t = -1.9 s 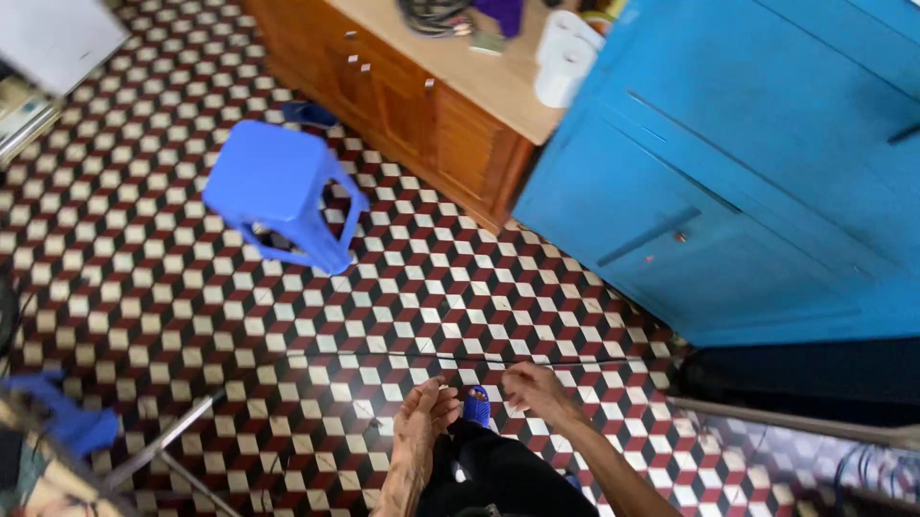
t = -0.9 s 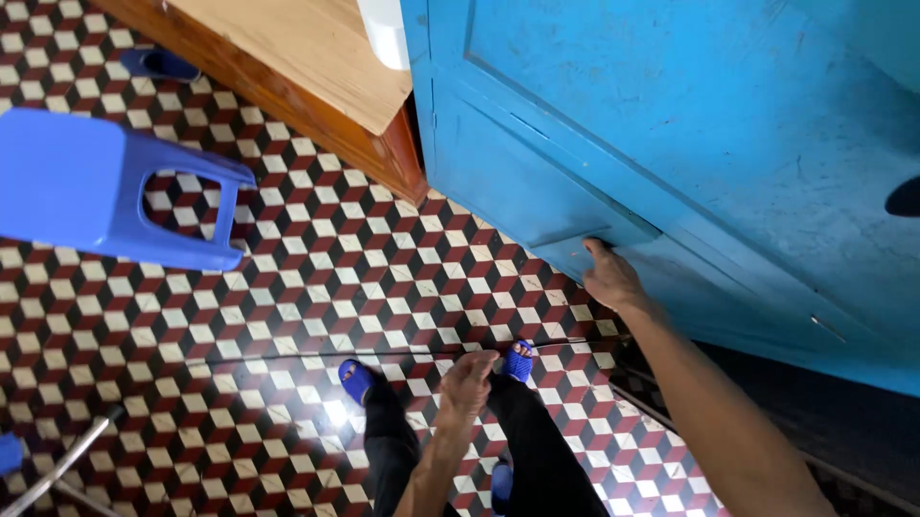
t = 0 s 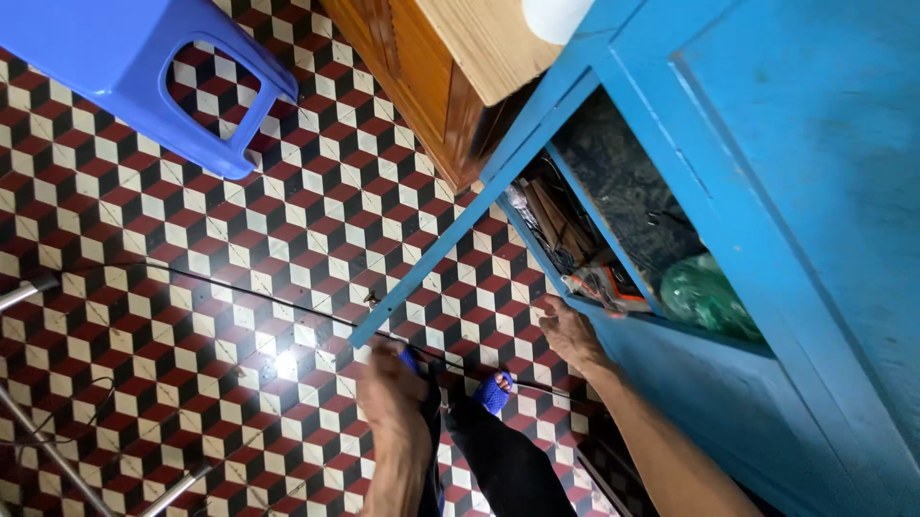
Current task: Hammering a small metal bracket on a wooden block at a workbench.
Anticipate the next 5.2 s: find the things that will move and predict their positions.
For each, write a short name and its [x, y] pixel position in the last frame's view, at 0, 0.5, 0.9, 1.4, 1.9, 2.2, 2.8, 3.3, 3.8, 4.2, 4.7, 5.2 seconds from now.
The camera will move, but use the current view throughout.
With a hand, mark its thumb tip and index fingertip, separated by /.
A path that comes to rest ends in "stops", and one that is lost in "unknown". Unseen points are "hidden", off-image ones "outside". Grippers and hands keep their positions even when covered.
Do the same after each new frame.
blue cabinet door: [467, 223] [324, 24] [324, 24] [324, 24] [324, 24] [324, 24] [324, 24] [324, 24] [338, 286] [361, 461] hidden hidden
claw hammer with wooden handle: hidden hidden hidden hidden [578, 125] [593, 98] [593, 105] [507, 365] [444, 460] [324, 489] outside outside
cross-peen hammer with wooden handle: hidden hidden hidden hidden hidden hidden [603, 174] [507, 461] [469, 502] outside outside outside
left hand: [351, 347]/[383, 370] [354, 317]/[345, 296] [444, 301]/[440, 288] [460, 271]/[460, 261] [428, 254]/[429, 244] [425, 253]/[428, 243] [446, 300]/[454, 284] [347, 509]/[343, 499] [246, 253]/[229, 273] outside outside outside
right hand: [541, 320]/[548, 294] [562, 209]/[573, 191] [602, 133]/[611, 104] [573, 121]/[590, 109] [585, 152]/[604, 167] [588, 126]/[613, 111] [589, 152]/[608, 135] [490, 411]/[497, 403] [457, 514]/[476, 474] outside/[345, 508] outside outside

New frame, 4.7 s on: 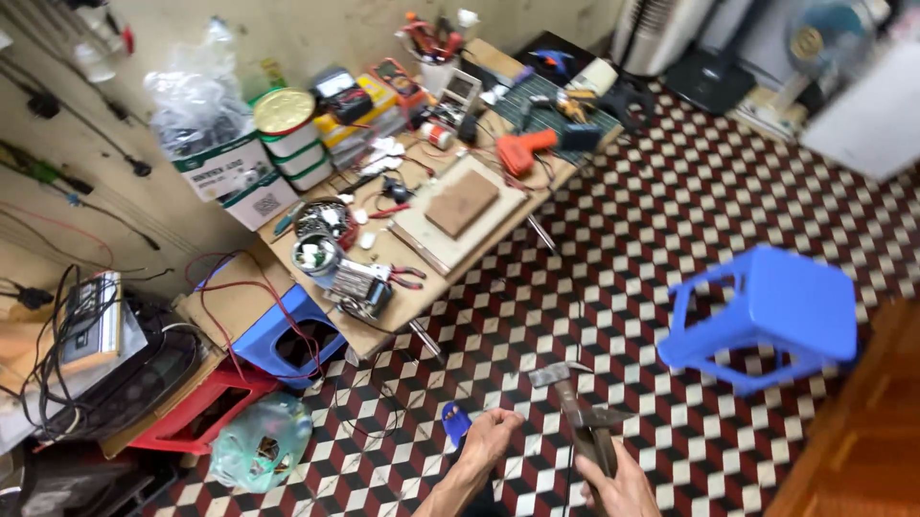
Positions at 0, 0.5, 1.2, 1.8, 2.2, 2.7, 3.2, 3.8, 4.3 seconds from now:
claw hammer with wooden handle: [575, 414] [511, 257] [470, 287] [493, 307] stops
cross-peen hammer with wooden handle: [607, 460] [501, 284] [566, 191] [587, 189] [582, 198] [578, 200] [578, 204] [576, 210] [540, 203]
small brass bracket: hidden hidden hidden [484, 208] [489, 225] [492, 224] [491, 224] [490, 226] [489, 233]
left hand: [519, 415]/[517, 425] [445, 323]/[450, 329] [463, 253]/[455, 254] [481, 186]/[477, 186] [485, 205]/[480, 200] [488, 202]/[484, 198] [488, 203]/[482, 198] [488, 204]/[482, 198] [402, 189]/[403, 195]
right hand: [578, 456]/[585, 450] [484, 245]/[485, 249] [540, 178]/[542, 175] [556, 185]/[560, 187] [552, 197]/[558, 200] [548, 199]/[556, 203] [549, 202]/[555, 207] [547, 206]/[555, 212] [520, 208]/[527, 211]

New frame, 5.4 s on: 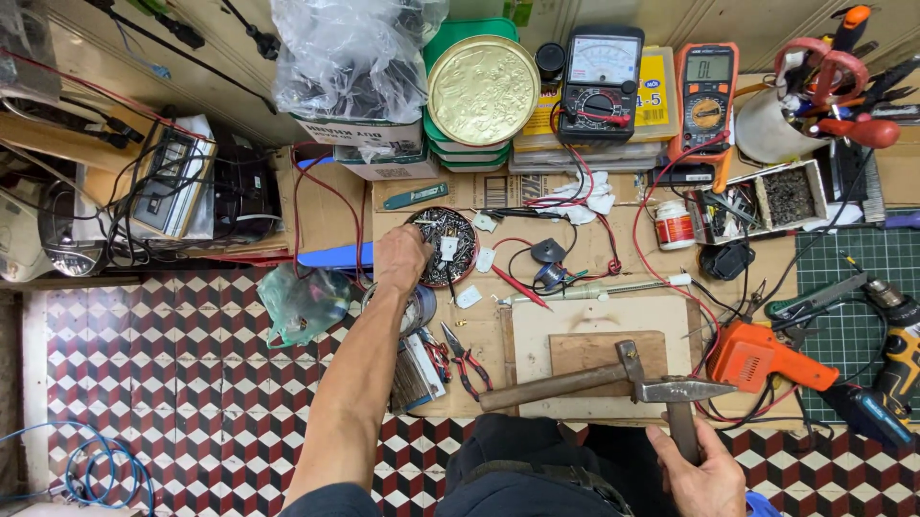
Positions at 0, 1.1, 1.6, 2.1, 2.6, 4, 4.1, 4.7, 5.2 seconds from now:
cross-peen hammer with wooden handle: [687, 448] [739, 485] outside outside outside outside [765, 485] [718, 374] [730, 391]
small dark metal punch: hidden [534, 299] [614, 345] [652, 358] [652, 359] [605, 344] [595, 342] [584, 345] [576, 347]
left hand: [428, 244]/[414, 244] [522, 304]/[533, 285] [625, 353]/[613, 342] [665, 369]/[664, 355] [663, 369]/[663, 356] [618, 349]/[619, 341] [606, 351]/[608, 342] [593, 352]/[602, 335] [645, 390]/[652, 365]
right hand: [652, 431]/[662, 416] [696, 439]/[700, 426] [738, 463]/[739, 454] [767, 496]/[766, 493] [761, 497]/[760, 490] [734, 462]/[734, 460] [727, 429]/[728, 428] [687, 350]/[702, 337] [707, 404]/[720, 386]

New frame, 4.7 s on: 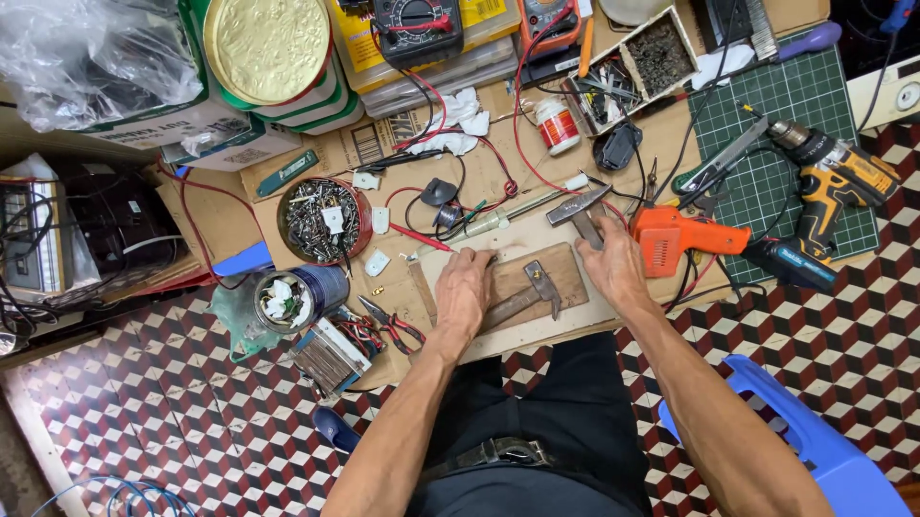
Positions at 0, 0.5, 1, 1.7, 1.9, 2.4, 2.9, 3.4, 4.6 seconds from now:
cross-peen hammer with wooden handle: [607, 258] [606, 276] [588, 265] stops
small brass bracket: [536, 273] [532, 280] [550, 300] [537, 309] [529, 316] [525, 335] [530, 340] [532, 330] hidden
left hand: [486, 274]/[490, 254] [536, 298]/[538, 271] [540, 328]/[552, 296] [509, 364]/[531, 312] [500, 367]/[526, 319] [499, 376]/[513, 351] [496, 389]/[506, 361] [504, 372]/[520, 342] [402, 366]/[418, 352]
right hand: [579, 242]/[595, 223] [596, 294]/[609, 271] [592, 331]/[586, 306] [540, 359]/[540, 336] [526, 369]/[527, 348] [517, 391]/[517, 372] [529, 380]/[533, 359] [528, 369]/[531, 358] [471, 190]/[474, 191]

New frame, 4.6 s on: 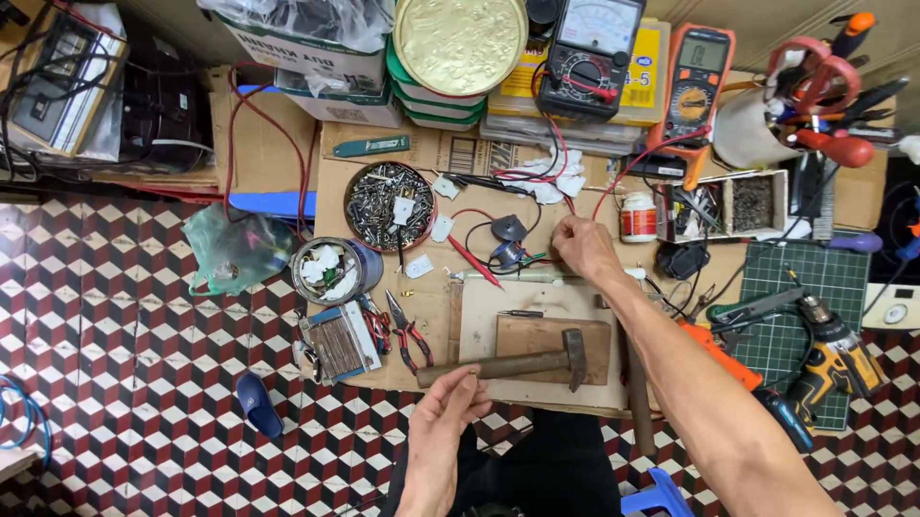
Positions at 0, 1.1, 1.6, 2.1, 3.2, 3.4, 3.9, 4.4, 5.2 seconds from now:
small dark metal punch: [522, 313] [522, 313] [522, 313] [522, 313] [543, 309] [542, 310] [568, 280] [599, 333] [602, 339]
left hand: [466, 381]/[476, 372] [595, 359]/[591, 343] [596, 348]/[594, 336] [592, 349]/[593, 328] [529, 302]/[533, 301] [528, 308]/[528, 302] [566, 304]/[561, 284] [605, 343]/[591, 331] [606, 347]/[596, 334]
right hand: [561, 235]/[560, 237] [660, 369]/[652, 366] [664, 357]/[661, 354] [647, 335]/[663, 323] [593, 357]/[612, 343] [593, 355]/[612, 342] [600, 353]/[611, 342] stops

